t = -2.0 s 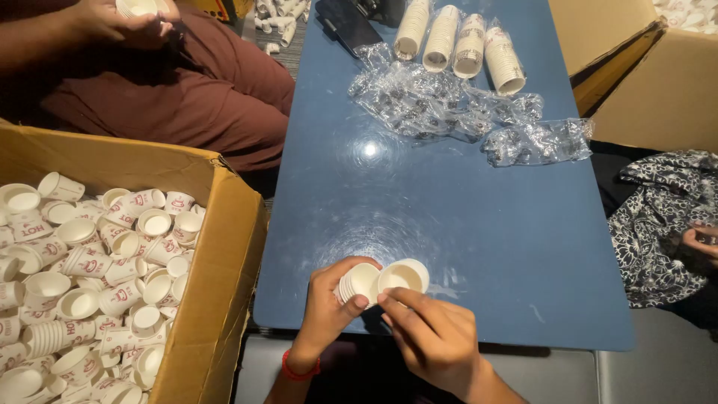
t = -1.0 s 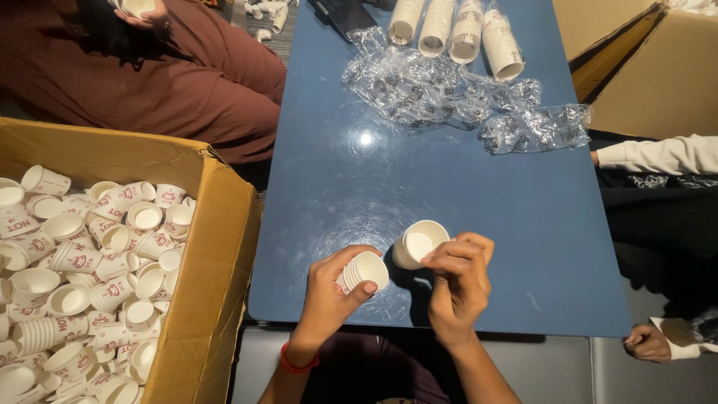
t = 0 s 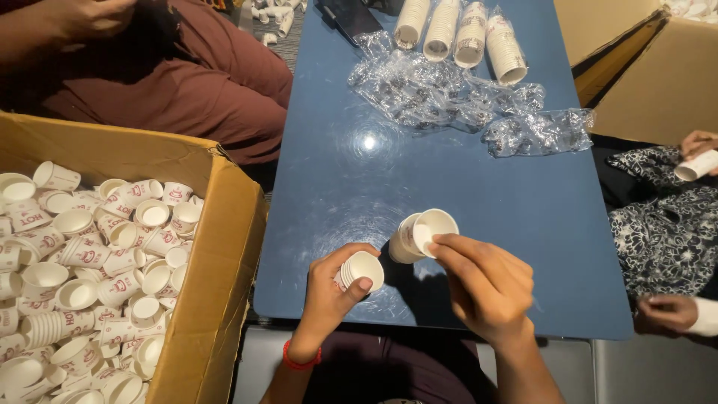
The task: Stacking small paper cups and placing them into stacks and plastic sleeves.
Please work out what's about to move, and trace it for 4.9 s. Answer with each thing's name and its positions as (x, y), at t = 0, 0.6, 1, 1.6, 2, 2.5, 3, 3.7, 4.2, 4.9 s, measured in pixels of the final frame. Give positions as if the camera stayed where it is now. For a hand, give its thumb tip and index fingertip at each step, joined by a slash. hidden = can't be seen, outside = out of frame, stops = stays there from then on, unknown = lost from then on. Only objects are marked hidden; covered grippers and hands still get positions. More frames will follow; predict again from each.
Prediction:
short stack of nested paper cups: (360, 273) (362, 283) (357, 281) (234, 296) hidden hidden hidden hidden hidden hidden
tall stack of nested paper cups: (408, 240) (408, 240) (408, 240) (412, 236) (400, 246) (344, 248) (348, 252) (519, 305) (437, 327) (423, 317)
clear plastic sleeve: (540, 132) (540, 132) (540, 132) (540, 132) (540, 132) (540, 132) (469, 186) (387, 212) (384, 216) (410, 221)
small white paper cup: (432, 232) (415, 233) (415, 233) hidden hidden hidden hidden hidden hidden hidden
small white paper cup: (365, 272) (369, 281) (465, 264) (430, 227) hidden hidden hidden hidden hidden hidden
left hand: (372, 280)/(375, 257) (365, 297)/(381, 266) (360, 283)/(375, 265) (137, 334)/(248, 226) (396, 285)/(382, 236) (315, 230)/(349, 217) (324, 238)/(356, 221) (422, 302)/(420, 275) (392, 280)/(408, 262) (427, 315)/(445, 288)
right hand: (453, 250)/(447, 240) (374, 311)/(370, 295) (461, 286)/(462, 277) (399, 261)/(426, 242) (418, 242)/(419, 233) (411, 281)/(399, 268) (454, 235)/(429, 199) (529, 291)/(522, 267) (426, 363)/(422, 305) (415, 339)/(430, 309)

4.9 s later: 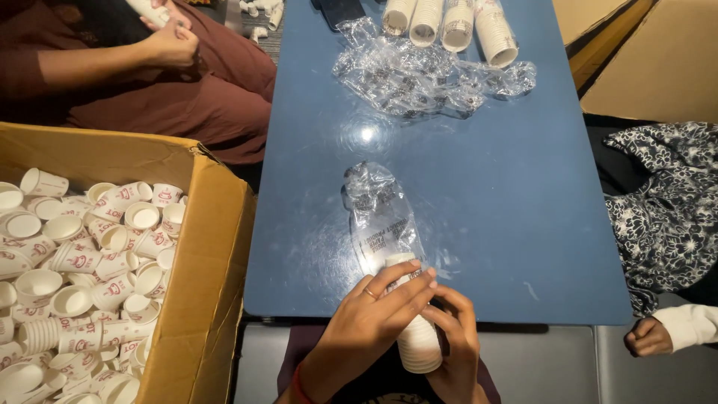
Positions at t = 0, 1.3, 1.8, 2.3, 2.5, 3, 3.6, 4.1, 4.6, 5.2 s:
tall stack of nested paper cups: (413, 314) (403, 282) (413, 245) (402, 288) (398, 282) (395, 287) (370, 277) (461, 19) (438, 64) (438, 64)
clear plastic sleeve: (383, 220) (377, 246) (413, 253) (417, 293) (408, 282) (396, 287) (370, 277) (461, 19) (438, 64) (438, 64)
left hand: (415, 312)/(432, 285) (434, 359)/(444, 339) (452, 372)/(465, 368) (423, 323)/(434, 308) (418, 305)/(407, 286) (406, 293)/(404, 297) (371, 272)/(308, 236) (320, 324)/(268, 288) unknown
right hand: (407, 337)/(420, 306) (428, 299)/(456, 267) (418, 273)/(459, 254) (444, 291)/(441, 277) (459, 317)/(466, 292) (406, 306)/(410, 308) (385, 321)/(392, 302) (426, 119)/(433, 71) (401, 299)/(393, 270) (402, 290)/(395, 263)

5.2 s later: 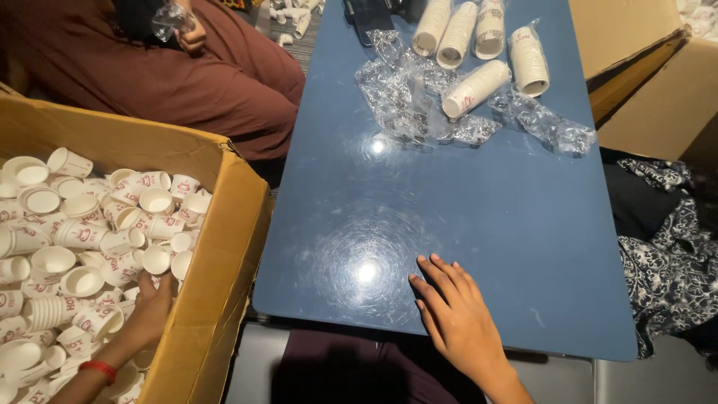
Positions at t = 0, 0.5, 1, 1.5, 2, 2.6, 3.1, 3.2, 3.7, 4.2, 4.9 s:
bunch of loose paper cups: hidden hidden hidden (164, 267) (89, 224) (513, 221) (434, 262) (428, 263) (401, 264) (394, 277) (386, 289)
small white paper cup: hidden hidden hidden hidden hidden hidden (460, 241) (451, 240) (442, 231) (425, 239) (440, 250)
left hand: (192, 302)/(173, 263) (184, 284)/(168, 250) (189, 267)/(176, 241) (180, 274)/(169, 252) (117, 251)/(92, 224) (532, 245)/(517, 204) (432, 259)/(435, 246) (418, 257)/(428, 245) (386, 238)/(401, 219) (389, 252)/(398, 227) (376, 267)/(390, 246)
right hand: (417, 302)/(412, 275) (419, 298)/(414, 273) (418, 296)/(413, 271) (419, 298)/(413, 274) (421, 301)/(417, 277) (509, 252)/(544, 227) (448, 276)/(476, 226) (440, 272)/(460, 226) (432, 241)/(447, 212) (428, 253)/(425, 240) (444, 270)/(442, 260)

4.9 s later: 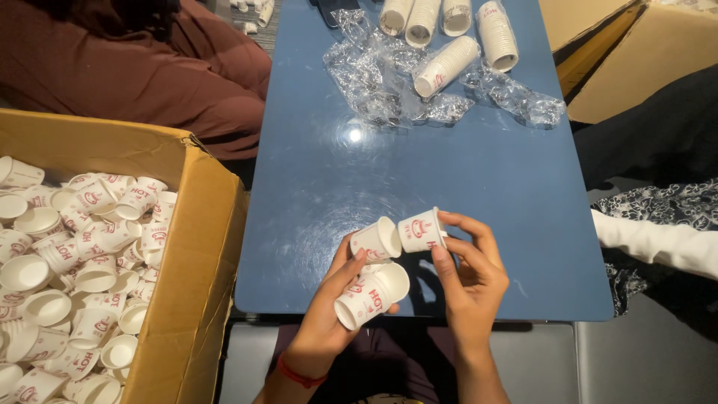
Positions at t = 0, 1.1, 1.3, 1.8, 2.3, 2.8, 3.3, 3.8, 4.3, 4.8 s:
bunch of loose paper cups: (371, 275) (347, 272) (338, 264) (326, 264) (309, 254) (324, 258) (327, 244) (331, 245) (348, 250) (335, 238)
small white paper cup: (421, 230) (403, 246) stops
small white paper cup: hidden (363, 323) (369, 308) (353, 321) (422, 238) (407, 246) hidden hidden hidden hidden
small white paper cup: hidden hidden hidden hidden (327, 288) (341, 295) (420, 246) (400, 245) stops
small white paper cup: hidden (361, 274) (352, 272) (343, 273) (323, 249) (341, 255) (349, 255) (351, 258) (362, 279) (438, 229)
small white paper cup: (376, 240) (338, 252) (325, 250) (315, 245) (294, 231) (314, 238) (321, 238) (325, 239) (350, 248) (337, 237)
left hand: (360, 253)/(373, 232) (335, 273)/(326, 243) (321, 270)/(316, 242) (307, 261)/(301, 237) (297, 249)/(275, 223) (317, 260)/(297, 229) (320, 259)/(303, 226) (330, 260)/(307, 227) (350, 273)/(338, 235) (334, 259)/(321, 224)
right hand: (428, 251)/(425, 241) (377, 339)/(386, 315) (377, 334)/(386, 326) (358, 347)/(365, 343) (443, 257)/(439, 244) (375, 306)/(375, 295) (422, 275)/(421, 260) (401, 273)/(397, 256) (356, 297)/(365, 278) (450, 261)/(443, 241)

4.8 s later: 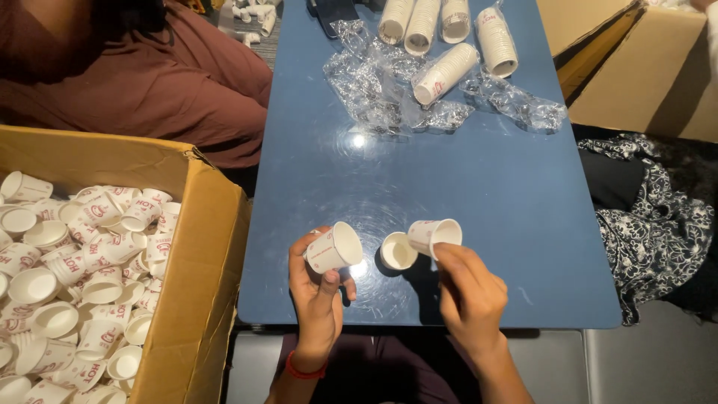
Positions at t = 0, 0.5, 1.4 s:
bunch of loose paper cups: (332, 248) (365, 273) (334, 260)
small white paper cup: (434, 238) (403, 250) hidden
small white paper cup: (334, 247) (373, 277) (402, 254)
left hand: (331, 268)/(319, 234) (367, 297)/(356, 251) (335, 266)/(328, 238)
right hand: (446, 269)/(439, 250) (401, 297)/(409, 271) (404, 282)/(400, 266)

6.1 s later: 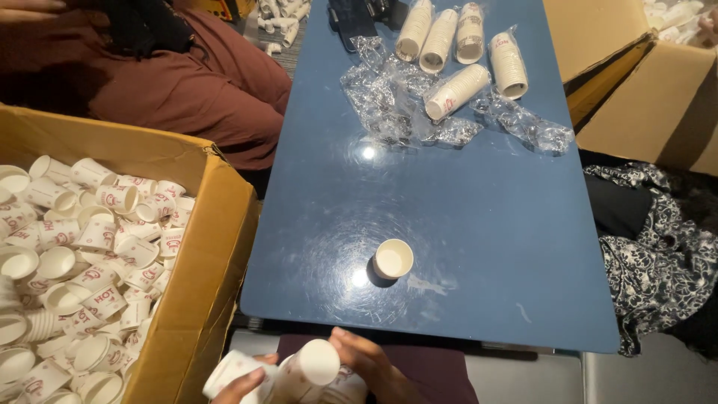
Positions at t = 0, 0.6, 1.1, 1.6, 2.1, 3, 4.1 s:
bunch of loose paper cups: (275, 376) (365, 301) (345, 303) (315, 294) (295, 262) (282, 236) (278, 239)
medium stack of nested paper cups: (342, 389) (401, 358) (387, 362) (381, 372) (346, 330) (335, 299) (330, 304)
small white paper cup: hidden hidden hidden hidden hidden (369, 317) (399, 264)
left hand: (272, 398)/(269, 388) (367, 324)/(360, 312) (354, 320)/(356, 279) (292, 306)/(322, 272) (283, 275)/(288, 237) (266, 243)/(280, 214) (261, 249)/(273, 216)
right hand: (342, 391)/(344, 347) (373, 358)/(390, 316) (368, 362)/(383, 326) (374, 398)/(408, 358) (355, 360)/(362, 345) (368, 334)/(375, 330) (389, 300)/(395, 286)

